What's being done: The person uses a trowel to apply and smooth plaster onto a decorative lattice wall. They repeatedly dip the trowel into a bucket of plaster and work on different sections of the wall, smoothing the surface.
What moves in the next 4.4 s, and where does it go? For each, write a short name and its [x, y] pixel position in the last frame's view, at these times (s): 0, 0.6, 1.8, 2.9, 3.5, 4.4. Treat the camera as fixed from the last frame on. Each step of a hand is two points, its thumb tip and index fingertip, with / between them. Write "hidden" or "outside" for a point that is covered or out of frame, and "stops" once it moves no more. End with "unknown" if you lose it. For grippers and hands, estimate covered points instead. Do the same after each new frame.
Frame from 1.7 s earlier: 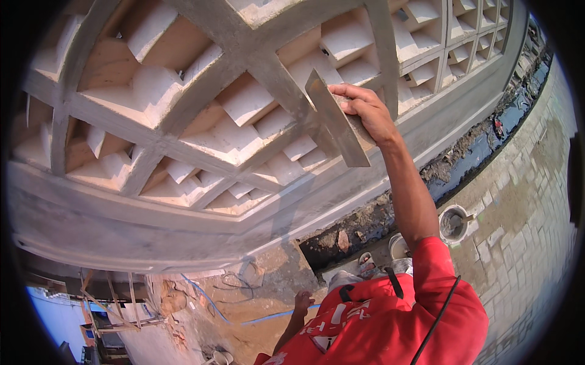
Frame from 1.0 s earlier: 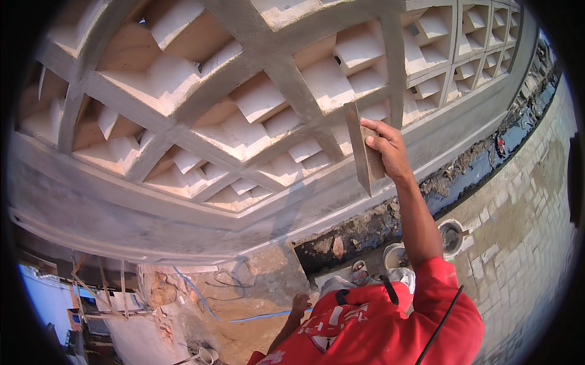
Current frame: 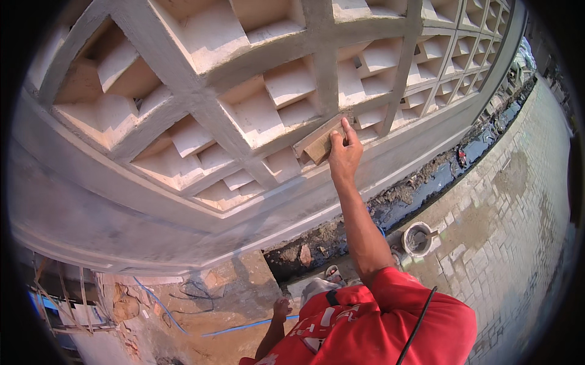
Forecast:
metal plastering trowel with wooden handle: [322, 140] [395, 217] [382, 260] [410, 162] [413, 113] [402, 110]
left hand: [287, 300]/[287, 299] [311, 297]/[309, 297] [366, 309]/[355, 305] [364, 295]/[353, 292] [363, 291]/[352, 288] [361, 289]/[353, 286]
right hand: [329, 138]/[337, 124] [403, 206]/[394, 206] [385, 265]/[384, 261] [421, 166]/[415, 150] [422, 123]/[417, 102] [411, 118]/[407, 100]

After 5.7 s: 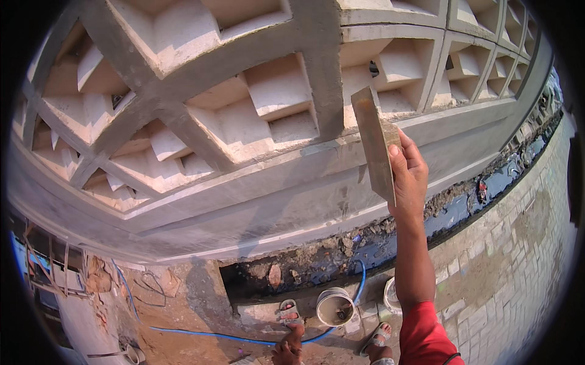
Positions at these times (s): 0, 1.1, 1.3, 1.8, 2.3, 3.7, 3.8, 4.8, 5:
metal plastering trowel with wooden handle: [376, 146] [364, 188] [332, 185] [271, 164] [262, 167] [286, 114] [279, 121] [302, 93] [277, 149]
left hand: [295, 344]/[294, 338] [289, 354]/[275, 345] [273, 352]/[258, 343] [259, 361]/[247, 353] [259, 358]/[248, 350] [256, 354]/[250, 349] [256, 354]/[250, 348] [260, 348]/[255, 342] [262, 348]/[257, 343]
right hand: [392, 145]/[391, 128] [375, 196]/[385, 168] [334, 190]/[353, 164] [271, 175]/[300, 155] [262, 178]/[292, 155] [286, 127]/[323, 107] [280, 135]/[317, 113] [296, 117]/[336, 85] [280, 156]/[312, 126]

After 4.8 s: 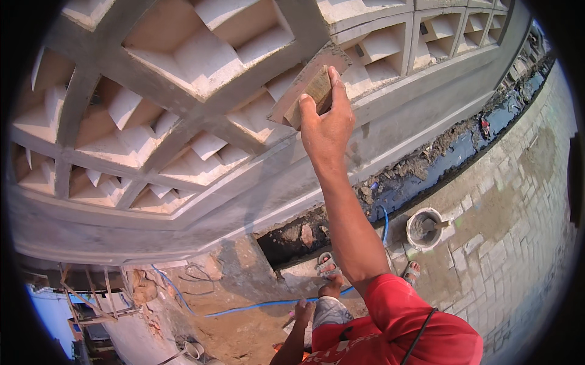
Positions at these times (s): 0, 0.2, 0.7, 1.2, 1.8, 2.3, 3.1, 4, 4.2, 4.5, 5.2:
metal plastering trowel with wooden handle: [309, 88] [298, 129] [323, 112] [307, 113] [309, 128] [322, 115] [319, 134] [331, 137] [293, 151] [267, 205] [360, 135]
right hand: [308, 106]/[332, 76] [301, 134]/[320, 107] [319, 120]/[341, 99] [311, 120]/[333, 100] [314, 137]/[326, 107] [320, 128]/[336, 102] [322, 140]/[338, 120] [337, 139]/[345, 122] [298, 152]/[309, 136] [273, 204]/[278, 181] [370, 135]/[370, 122]

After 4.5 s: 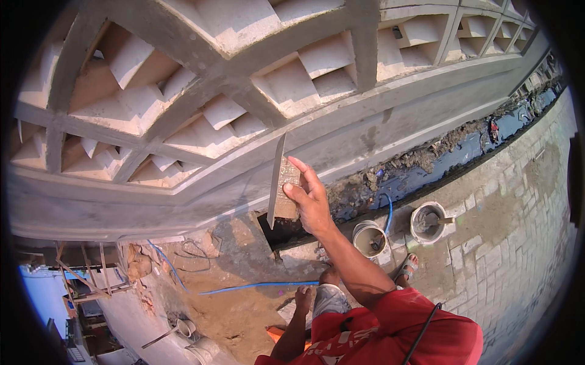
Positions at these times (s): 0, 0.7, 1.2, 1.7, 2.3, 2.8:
metal plastering trowel with wooden handle: [282, 184] [386, 118] [322, 159] [375, 118] [374, 119] [304, 151]
right hand: [289, 184]/[294, 159] [397, 120]/[397, 106] [338, 154]/[338, 137] [389, 119]/[390, 106] [386, 119]/[389, 107] [317, 147]/[327, 133]

